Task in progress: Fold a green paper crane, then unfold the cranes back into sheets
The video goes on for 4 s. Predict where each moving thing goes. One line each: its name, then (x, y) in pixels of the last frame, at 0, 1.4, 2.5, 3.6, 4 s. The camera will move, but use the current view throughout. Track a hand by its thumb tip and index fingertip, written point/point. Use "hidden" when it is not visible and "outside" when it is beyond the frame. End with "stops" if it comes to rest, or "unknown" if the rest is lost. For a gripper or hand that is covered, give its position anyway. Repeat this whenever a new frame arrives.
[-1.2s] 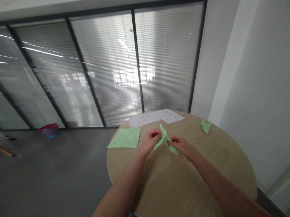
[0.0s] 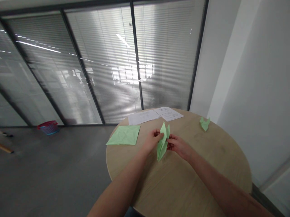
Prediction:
green origami paper: (163, 141) (164, 140) (164, 135) (162, 131) (168, 131)
left hand: (165, 134)/(162, 135) (159, 135)/(159, 130) unknown
right hand: (165, 140)/(164, 139) (168, 134)/(169, 133) (168, 138)/(166, 130) (171, 135)/(168, 132) (169, 133)/(171, 138)

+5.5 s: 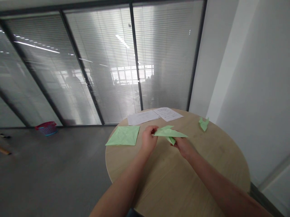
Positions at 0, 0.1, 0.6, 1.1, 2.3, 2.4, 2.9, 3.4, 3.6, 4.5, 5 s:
green origami paper: (169, 133) (167, 134) (165, 135) (164, 135) (163, 132) (163, 132) (163, 133) (162, 133) (163, 133) (163, 135) (164, 137)
left hand: (155, 134)/(159, 130) (153, 133)/(156, 128) (157, 135)/(158, 136) (157, 135)/(159, 131) (156, 130)/(155, 139) (155, 130)/(155, 139) (158, 132)/(156, 139) (155, 127)/(156, 134) (156, 127)/(157, 133) (160, 132)/(159, 135) (157, 137)/(156, 140)

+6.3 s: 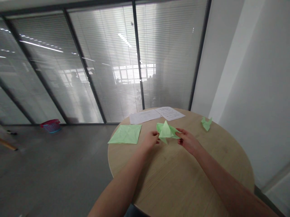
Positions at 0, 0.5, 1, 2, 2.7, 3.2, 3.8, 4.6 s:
green origami paper: (167, 131) (167, 127) (170, 125) (169, 127) (165, 133) (164, 132) (165, 136) (169, 141)
left hand: (162, 135)/(162, 137) (160, 133)/(158, 135) (159, 131)/(156, 132) (158, 130)/(156, 130) (158, 131)/(154, 133) (154, 136)/(150, 135) (161, 142)/(167, 140) (175, 152)/(169, 138)
right hand: (174, 132)/(175, 130) (175, 133)/(177, 128) (181, 130)/(186, 124) (191, 129)/(191, 122) (176, 143)/(172, 144) (180, 140)/(176, 140) (184, 145)/(174, 146) (172, 137)/(167, 130)

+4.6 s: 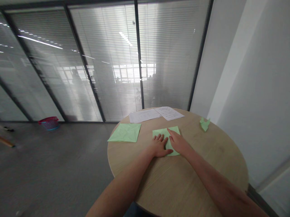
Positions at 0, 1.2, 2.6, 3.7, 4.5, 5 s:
green origami paper: (168, 140) (169, 142) (167, 135) (126, 132) stops
left hand: (173, 151)/(168, 138) (154, 137)/(154, 134) (153, 129)/(152, 132) (117, 128)/(115, 129) (137, 124)/(135, 122) (168, 143)/(166, 146)
right hand: (171, 137)/(167, 130) (179, 138)/(180, 137) (180, 134)/(179, 130) (179, 137)/(181, 129) (193, 126)/(192, 123) (209, 124)/(214, 121)

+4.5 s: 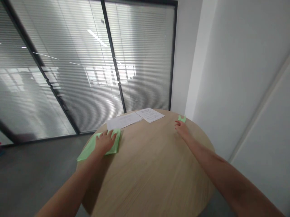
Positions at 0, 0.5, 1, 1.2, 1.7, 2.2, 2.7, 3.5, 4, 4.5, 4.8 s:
green origami paper: (182, 120) (182, 122) (166, 121) (157, 120) (146, 146) (146, 148) (143, 147) (141, 144) (137, 136) (144, 145) (143, 146)
left hand: (116, 134)/(114, 131) (151, 149)/(150, 151) (149, 145)/(148, 148) (144, 137)/(146, 142) (144, 138)/(145, 133) (142, 137)/(144, 137) (142, 135)/(143, 138) (142, 136)/(141, 138) (135, 131)/(135, 134) (145, 139)/(144, 140) (143, 139)/(143, 136)
right hand: (173, 126)/(172, 123) (186, 121)/(190, 118) unknown

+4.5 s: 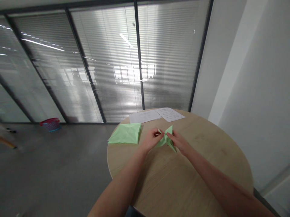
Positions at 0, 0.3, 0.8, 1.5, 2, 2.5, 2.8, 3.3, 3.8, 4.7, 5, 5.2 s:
green origami paper: (166, 139) (165, 139) (163, 139) (164, 138) (165, 131) (163, 134) (162, 136) (164, 139) (165, 138) (163, 136) (166, 137) (167, 138)
left hand: (165, 134)/(163, 135) (163, 134)/(163, 132) (160, 133)/(160, 127) (162, 137)/(160, 130) (167, 136)/(166, 133) (167, 134)/(165, 132) (160, 128)/(160, 130) (162, 130)/(163, 133) (162, 135)/(162, 130) (160, 132)/(159, 131) (162, 135)/(164, 135) (163, 132)/(163, 138)
right hand: (165, 133)/(165, 134) (164, 135)/(163, 136) (164, 136)/(163, 136) (167, 133)/(165, 133) (170, 130)/(168, 130) (166, 134)/(166, 132) (165, 133)/(164, 129) (165, 140)/(163, 131) (165, 138)/(165, 136) stops

